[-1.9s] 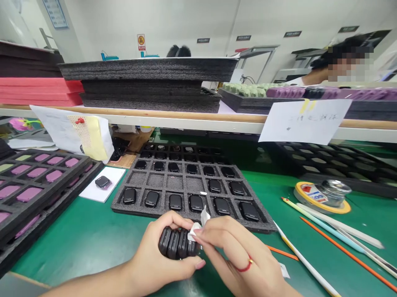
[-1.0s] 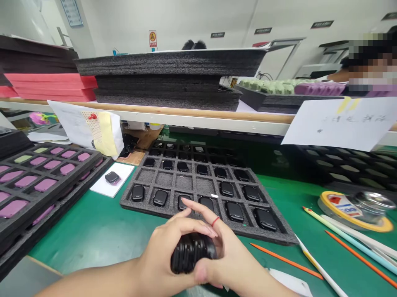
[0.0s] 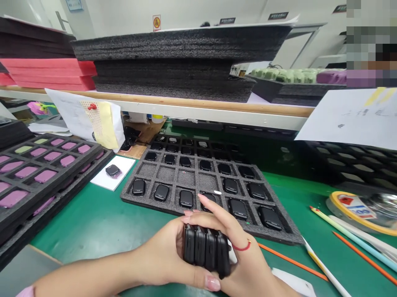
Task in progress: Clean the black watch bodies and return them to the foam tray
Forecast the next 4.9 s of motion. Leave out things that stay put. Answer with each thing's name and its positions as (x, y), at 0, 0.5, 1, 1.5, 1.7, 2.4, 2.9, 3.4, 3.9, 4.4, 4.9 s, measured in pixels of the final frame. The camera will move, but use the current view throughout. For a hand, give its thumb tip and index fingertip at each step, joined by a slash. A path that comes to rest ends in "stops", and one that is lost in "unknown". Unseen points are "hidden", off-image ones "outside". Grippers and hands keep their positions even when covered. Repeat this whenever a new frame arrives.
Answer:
black watch body: (223, 254) (211, 244) (217, 259) (209, 242) (211, 247) (213, 245) (213, 240) (213, 238) (213, 241) (215, 240) (216, 250)
black watch body: (211, 250) (200, 241) (205, 256) (200, 238) (201, 249) (203, 241) (203, 233) (203, 233) (203, 235) (205, 235) (206, 244)
black watch body: (200, 247) (190, 239) (194, 256) (190, 236) (191, 232) (193, 238) (193, 234) (193, 236) (193, 238) (195, 237) (196, 240)
black watch body: (189, 243) (180, 238) (182, 257) (181, 234) (181, 231) (183, 235) (183, 238) (183, 235) (184, 236) stops
white cleaning cloth: (232, 254) (226, 264) (230, 255) (222, 252) (224, 250) (227, 250) (224, 275) (225, 273) (224, 267) (226, 268) (230, 273)
left hand: outside/(232, 256) (225, 279)/(212, 226) (222, 289)/(218, 244) (229, 269)/(216, 231) (208, 230)/(204, 223) (227, 276)/(219, 231) (230, 276)/(221, 228) (232, 275)/(223, 238) (229, 280)/(224, 247) (234, 281)/(226, 246) (233, 274)/(228, 238)
right hand: (188, 261)/(200, 198) (186, 288)/(192, 207) (186, 284)/(181, 221) (189, 251)/(181, 222) (194, 248)/(183, 218) (192, 254)/(185, 221) (185, 235)/(180, 226) (195, 245)/(182, 218) (198, 242)/(179, 224) (196, 239)/(180, 226) (197, 217)/(180, 223)

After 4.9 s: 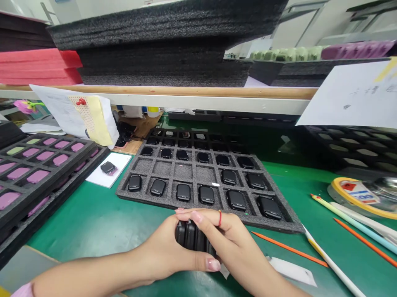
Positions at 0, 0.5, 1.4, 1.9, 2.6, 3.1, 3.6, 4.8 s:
black watch body: (210, 244) (208, 241) (196, 245) (196, 246) (196, 238) (213, 192) (200, 174) (200, 174)
black watch body: (200, 238) (198, 238) (178, 248) (178, 247) (177, 237) (189, 232) (184, 221) (186, 237)
black watch body: (190, 235) (188, 235) (170, 243) (169, 244) (172, 236) (178, 234) (175, 226) (172, 237)
black watch body: (181, 233) (178, 233) (162, 242) (161, 242) (166, 234) (169, 235) (165, 229) (164, 239)
white cleaning cloth: (224, 268) (224, 263) (229, 258) stops
left hand: (229, 268)/(223, 232) (226, 269)/(220, 221) (180, 221)/(205, 222) (179, 220)/(204, 224) (184, 210)/(201, 221) (189, 207)/(198, 212) (183, 199)/(198, 210) (182, 203)/(203, 228)
right hand: (190, 211)/(174, 218) (202, 203)/(178, 209) (244, 195)/(242, 197) unknown

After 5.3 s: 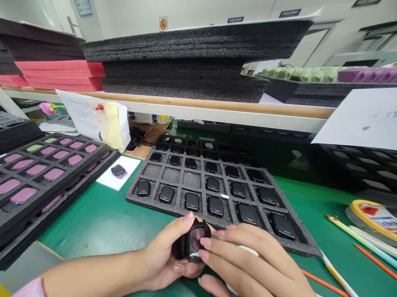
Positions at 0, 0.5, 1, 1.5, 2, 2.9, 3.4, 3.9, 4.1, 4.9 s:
black watch body: (199, 241) (204, 244) (213, 204) (191, 178) stops
black watch body: (185, 245) (187, 237) (193, 235) (195, 233) (197, 235) (201, 243) (199, 240) (201, 248) (203, 240) (169, 174)
black watch body: (177, 247) (180, 242) (181, 242) (180, 238) (181, 242) (181, 246) (183, 248) (181, 249) (183, 249) (195, 247)
clear protective film: hidden hidden hidden hidden (198, 237) (230, 210) (199, 239) hidden hidden hidden
left hand: (193, 210)/(208, 237) (194, 206)/(206, 248) (194, 204)/(210, 232) (194, 206)/(209, 228) (194, 202)/(209, 239) (193, 206)/(219, 241) (192, 208)/(209, 238) (198, 206)/(214, 241) (197, 207)/(209, 236) (196, 205)/(212, 244)
right hand: (210, 271)/(200, 256) (205, 254)/(201, 221) (212, 211)/(209, 190) (201, 179)/(196, 174) (208, 234)/(209, 243) (239, 238)/(231, 237) (198, 272)/(197, 239) (195, 261)/(198, 224) (203, 242)/(198, 213) (192, 188)/(188, 185)

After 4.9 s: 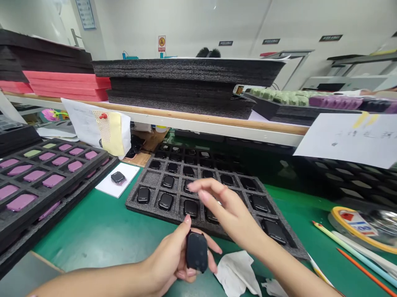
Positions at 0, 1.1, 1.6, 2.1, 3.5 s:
black watch body: (197, 252) (203, 244) (205, 247) (204, 246) (149, 177)
clear protective film: hidden (229, 218) (224, 218) (206, 243) hidden
left hand: (197, 211)/(213, 248) (198, 208)/(217, 236) (200, 211)/(217, 241) (199, 214)/(213, 242) (224, 259)/(211, 271)
right hand: (193, 194)/(189, 192) (238, 213)/(241, 228) (236, 239)/(231, 235) (215, 279)/(206, 249) (150, 183)/(150, 174)

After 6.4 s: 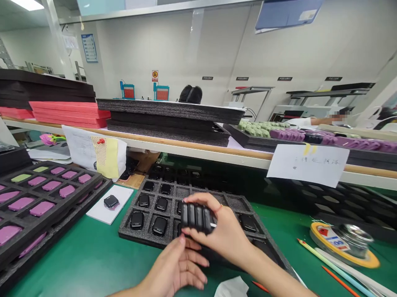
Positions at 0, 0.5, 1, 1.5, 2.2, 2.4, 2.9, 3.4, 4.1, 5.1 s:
stack of black watch bodies: (197, 218) (236, 270) (220, 267) (220, 274) (220, 275) (219, 274) (215, 281) (214, 281) (221, 274) (223, 272)
left hand: (189, 231)/(201, 251) (216, 240)/(229, 252) (242, 290)/(233, 258) outside/(226, 264) outside/(226, 262) outside/(227, 259) outside/(232, 267) outside/(231, 268) outside/(212, 224) (207, 251)/(218, 245)
right hand: (186, 224)/(186, 200) (212, 280)/(224, 223) (206, 277)/(209, 224) (204, 286)/(208, 232) (205, 289)/(208, 234) (205, 288)/(211, 229) outside/(201, 237) outside/(201, 233) (202, 284)/(218, 214) (207, 278)/(219, 217)

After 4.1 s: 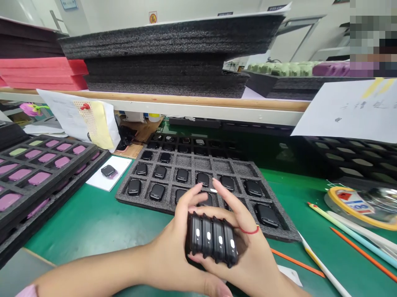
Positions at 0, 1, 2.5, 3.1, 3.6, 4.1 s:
left hand: outside/(207, 191) (197, 219)/(212, 211) (224, 255)/(218, 219) (226, 264)/(217, 219) (229, 281)/(219, 222) (231, 276)/(218, 218)
right hand: (192, 247)/(214, 181) (197, 241)/(215, 183) (197, 244)/(214, 186) (194, 249)/(212, 184) (195, 256)/(215, 184) (196, 252)/(218, 182)

